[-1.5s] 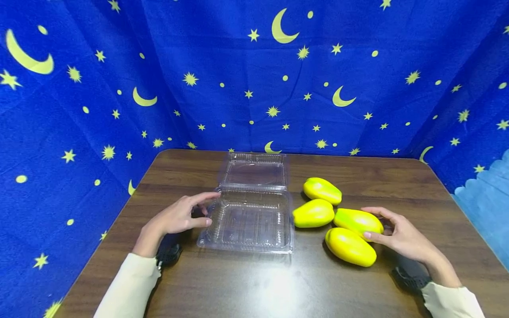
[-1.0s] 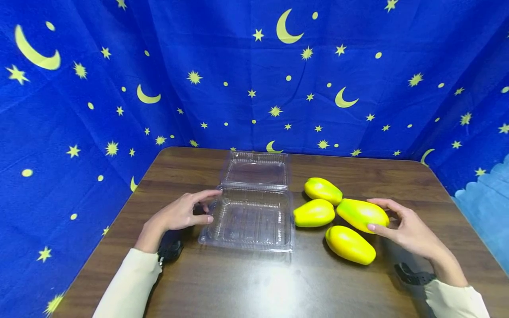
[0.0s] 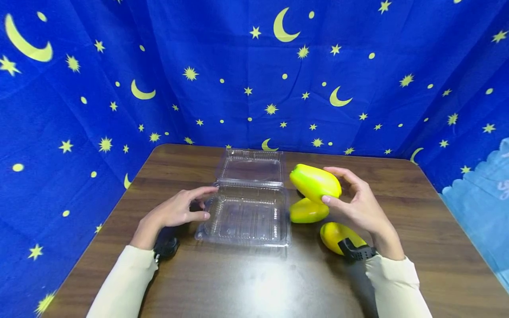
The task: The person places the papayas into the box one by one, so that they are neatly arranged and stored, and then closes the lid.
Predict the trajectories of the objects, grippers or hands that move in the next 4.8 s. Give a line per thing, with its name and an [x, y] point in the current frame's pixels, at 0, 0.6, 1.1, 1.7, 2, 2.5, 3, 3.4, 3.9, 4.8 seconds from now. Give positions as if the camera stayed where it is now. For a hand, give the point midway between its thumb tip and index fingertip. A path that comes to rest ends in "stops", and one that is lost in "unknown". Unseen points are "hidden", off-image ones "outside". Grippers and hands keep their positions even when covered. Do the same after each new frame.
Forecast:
yellow-green papaya: [316, 184] [281, 190] [264, 198] [244, 215] [238, 215] [232, 220] [229, 222] stops
right hand: [322, 184] [285, 190] [267, 199] [245, 214] [240, 215] [233, 220] stops

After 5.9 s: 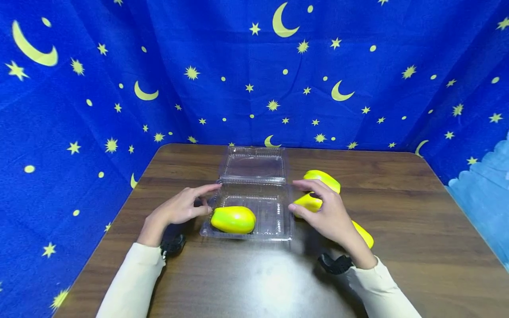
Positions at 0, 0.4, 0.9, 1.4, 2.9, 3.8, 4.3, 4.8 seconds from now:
yellow papaya: [360, 236] [360, 236] [360, 236] [360, 236] [345, 231] [343, 233] [345, 230] [339, 217]
right hand: [290, 196] [312, 195] [343, 197] [346, 209] [337, 228] [336, 232] [337, 227] [333, 216]

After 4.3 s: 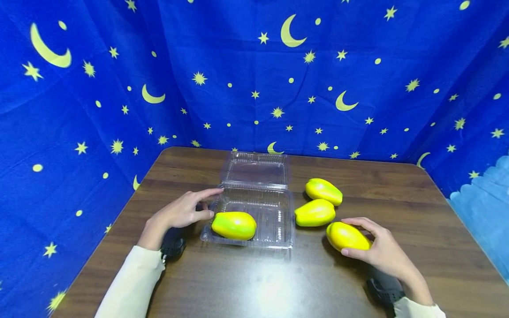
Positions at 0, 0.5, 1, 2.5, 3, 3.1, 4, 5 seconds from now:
yellow papaya: [349, 238] [345, 226] [334, 212] [271, 188] [259, 187] [256, 186] [243, 192] [237, 197]
right hand: [339, 235] [335, 224] [326, 209] [267, 185] [252, 183] [250, 183] [236, 189] [231, 195]

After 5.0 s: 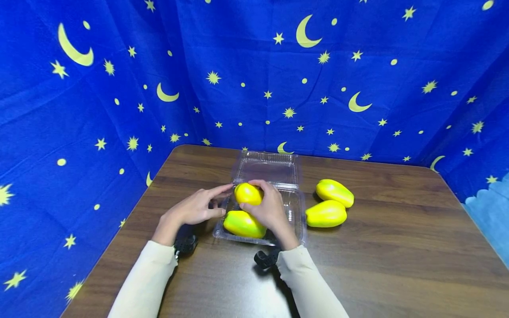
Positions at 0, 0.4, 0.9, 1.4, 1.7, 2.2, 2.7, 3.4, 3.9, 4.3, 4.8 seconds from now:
right hand: [243, 193] [241, 197] [241, 197] [242, 196] [245, 194] [253, 188] [272, 182] [306, 180] [320, 186] [327, 193] [334, 201]

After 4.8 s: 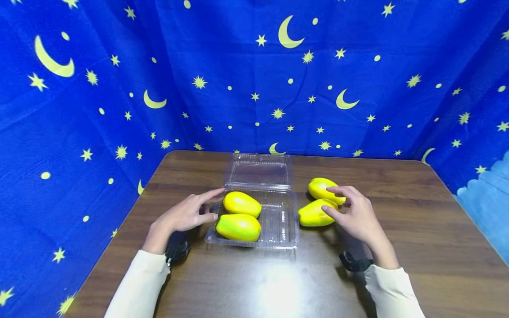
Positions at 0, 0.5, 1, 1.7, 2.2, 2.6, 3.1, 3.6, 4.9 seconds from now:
yellow papaya: [318, 213] [318, 213] [318, 213] [318, 213] [318, 214] [319, 214] [320, 213] [322, 213] [319, 193]
right hand: [325, 199] [323, 204] [318, 207] [315, 212] [316, 215] [315, 216] [317, 214] [320, 213] [322, 191]

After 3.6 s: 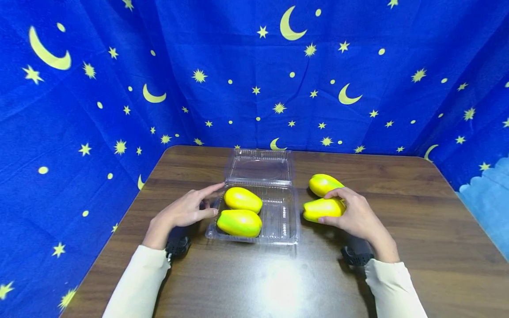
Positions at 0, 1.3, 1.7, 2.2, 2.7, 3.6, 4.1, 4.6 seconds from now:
yellow papaya: [324, 210] [324, 189] [318, 183] [301, 177] [292, 177] [274, 185] [270, 190] [268, 194]
right hand: [321, 210] [323, 188] [317, 181] [302, 175] [293, 177] [273, 186] [268, 190] [266, 192]

